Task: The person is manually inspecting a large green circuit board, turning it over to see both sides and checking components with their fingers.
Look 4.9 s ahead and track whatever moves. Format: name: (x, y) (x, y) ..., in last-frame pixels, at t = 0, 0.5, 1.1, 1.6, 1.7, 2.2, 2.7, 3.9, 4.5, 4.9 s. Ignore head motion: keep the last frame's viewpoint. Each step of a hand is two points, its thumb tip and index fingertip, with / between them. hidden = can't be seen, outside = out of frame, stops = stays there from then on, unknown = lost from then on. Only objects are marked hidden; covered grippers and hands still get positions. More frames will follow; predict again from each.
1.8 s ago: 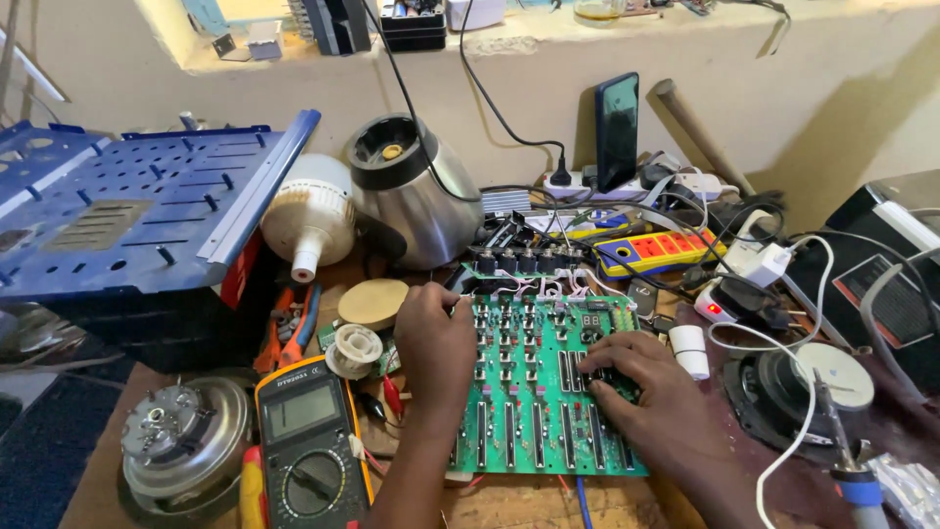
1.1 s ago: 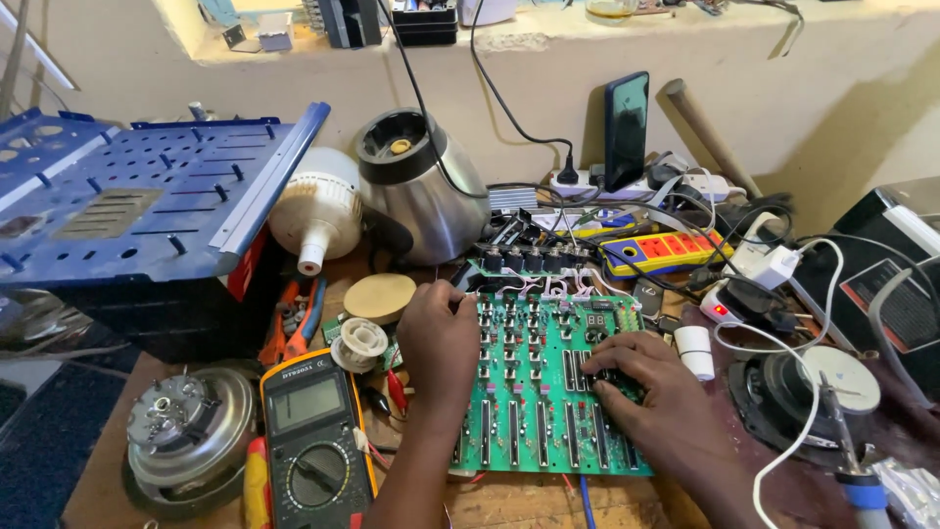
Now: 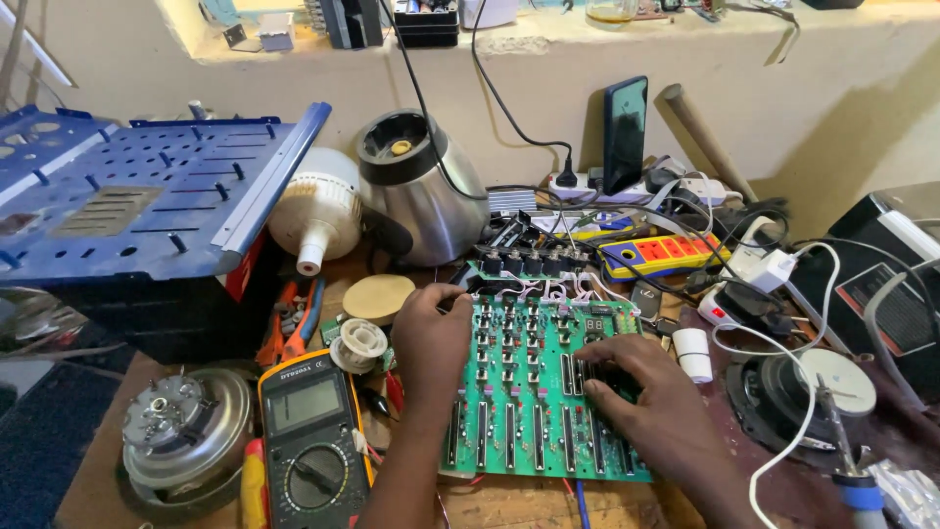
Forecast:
left hand: (465, 299)/(465, 294) (465, 301)/(468, 308) stops
right hand: (587, 387)/(580, 362) (574, 371)/(579, 353) (570, 375)/(568, 360) (586, 370)/(582, 355) (598, 393)/(585, 363) (603, 374)/(595, 360) (619, 390)/(594, 356) (625, 364)/(601, 344) (608, 372)/(593, 358) (603, 364)/(596, 354)

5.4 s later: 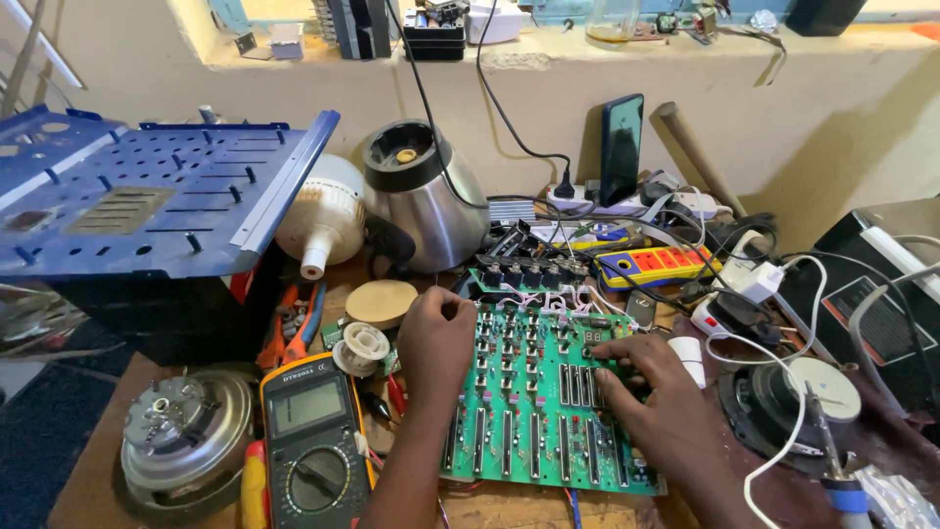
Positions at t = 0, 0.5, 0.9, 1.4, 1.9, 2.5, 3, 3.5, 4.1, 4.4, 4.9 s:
right hand: (598, 371)/(591, 357) (578, 378)/(581, 359) (579, 361)/(581, 364) (564, 374)/(571, 373) (624, 375)/(591, 370) (557, 449)/(542, 428) (590, 449)/(561, 427) (539, 437)/(535, 405) (514, 426)/(512, 415) (510, 457)/(481, 457) (473, 489)/(447, 466)

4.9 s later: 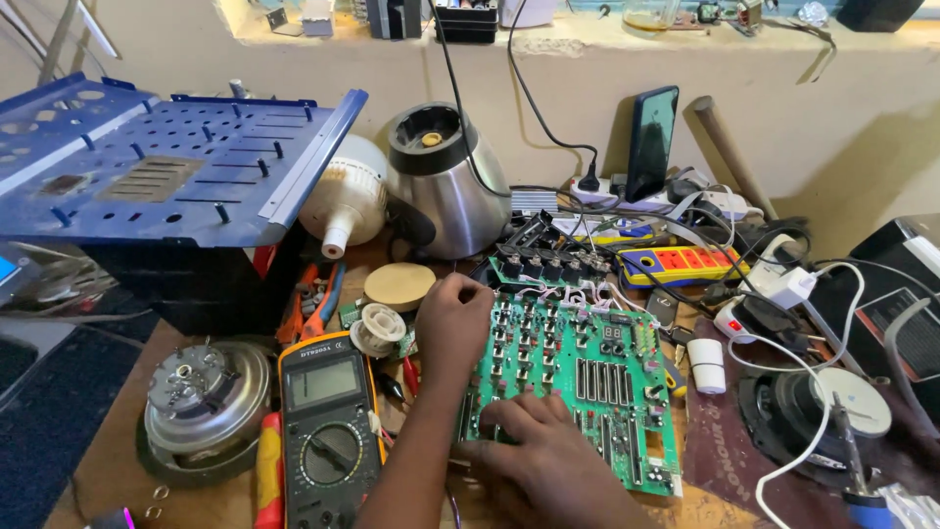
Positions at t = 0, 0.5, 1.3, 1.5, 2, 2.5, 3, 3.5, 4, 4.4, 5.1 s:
right hand: (480, 475)/(456, 450) (485, 457)/(463, 437) (619, 404)/(594, 389) (631, 413)/(608, 397) (529, 466)/(526, 411) (611, 443)/(589, 411) (652, 475)/(624, 415) (637, 430)/(621, 406) (631, 442)/(613, 405) (641, 452)/(606, 431) (607, 433)/(594, 408)

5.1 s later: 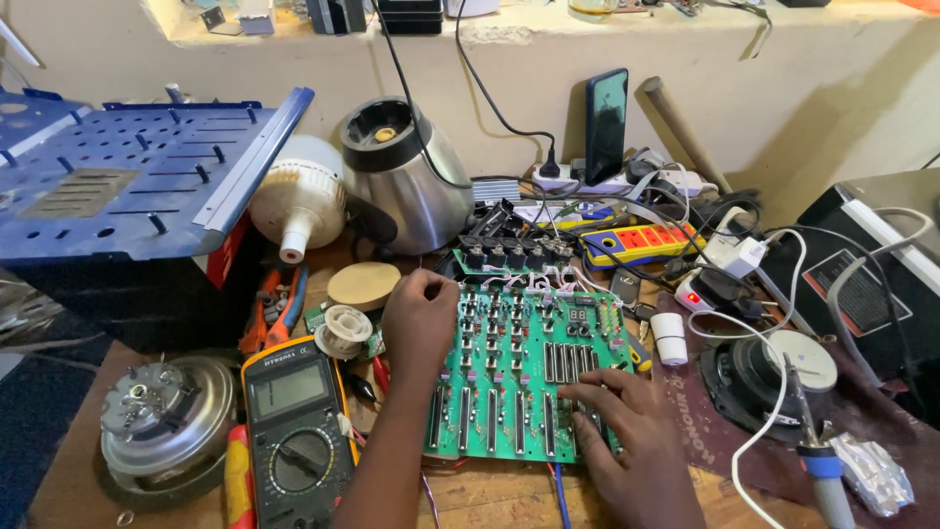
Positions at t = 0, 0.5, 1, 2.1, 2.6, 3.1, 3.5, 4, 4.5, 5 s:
right hand: (577, 413)/(563, 390) (593, 436)/(556, 417) (554, 424)/(555, 401) stops

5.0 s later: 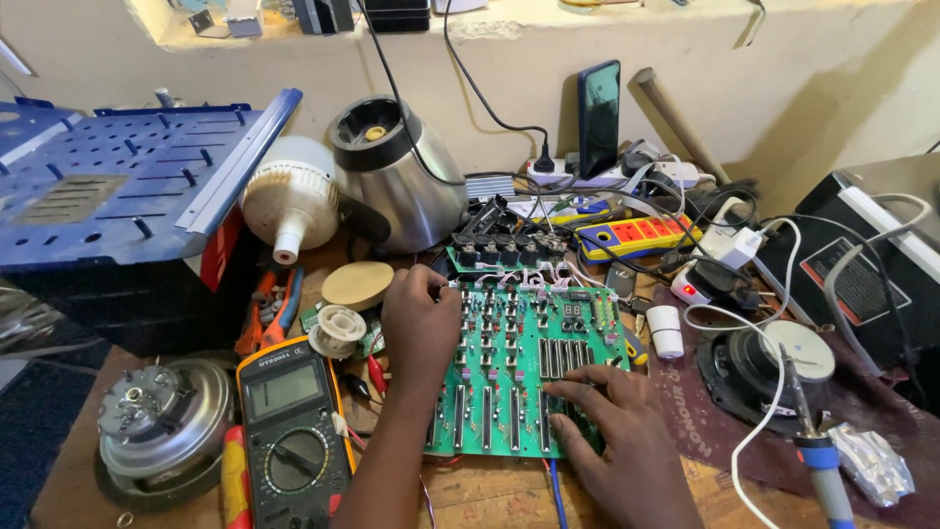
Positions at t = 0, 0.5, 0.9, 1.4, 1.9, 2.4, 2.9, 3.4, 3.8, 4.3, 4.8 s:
right hand: (554, 417)/(546, 390) (555, 419)/(547, 390) (554, 422)/(548, 391) (556, 421)/(547, 391) (554, 420)/(546, 392) (555, 421)/(548, 393) (555, 421)/(548, 392) (557, 419)/(549, 392) (556, 419)/(549, 393) (591, 410)/(571, 390) (581, 408)/(570, 388)

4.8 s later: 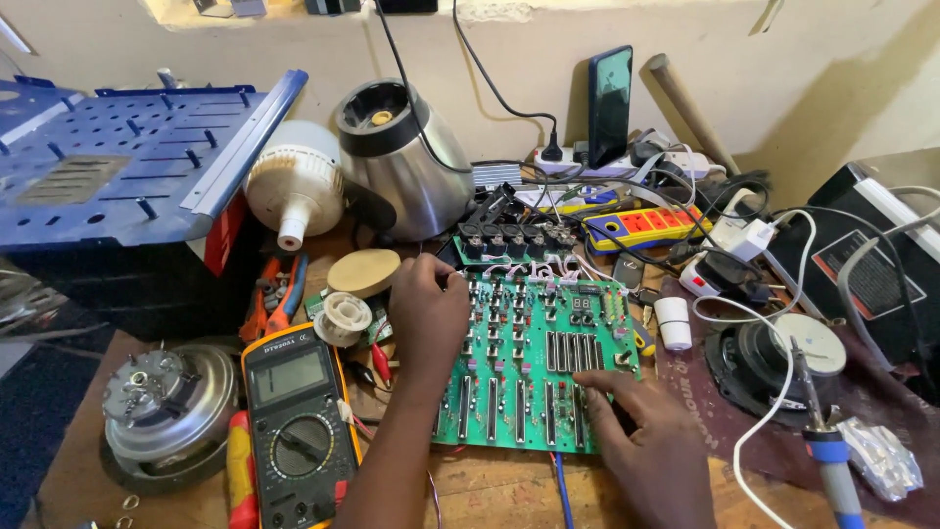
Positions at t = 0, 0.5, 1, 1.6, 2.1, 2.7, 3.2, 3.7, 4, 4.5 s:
right hand: (588, 398)/(577, 378) (587, 396)/(573, 379) (590, 400)/(575, 382) (591, 403)/(570, 389) (588, 402)/(570, 385) (581, 403)/(567, 384) (583, 407)/(568, 394) stops

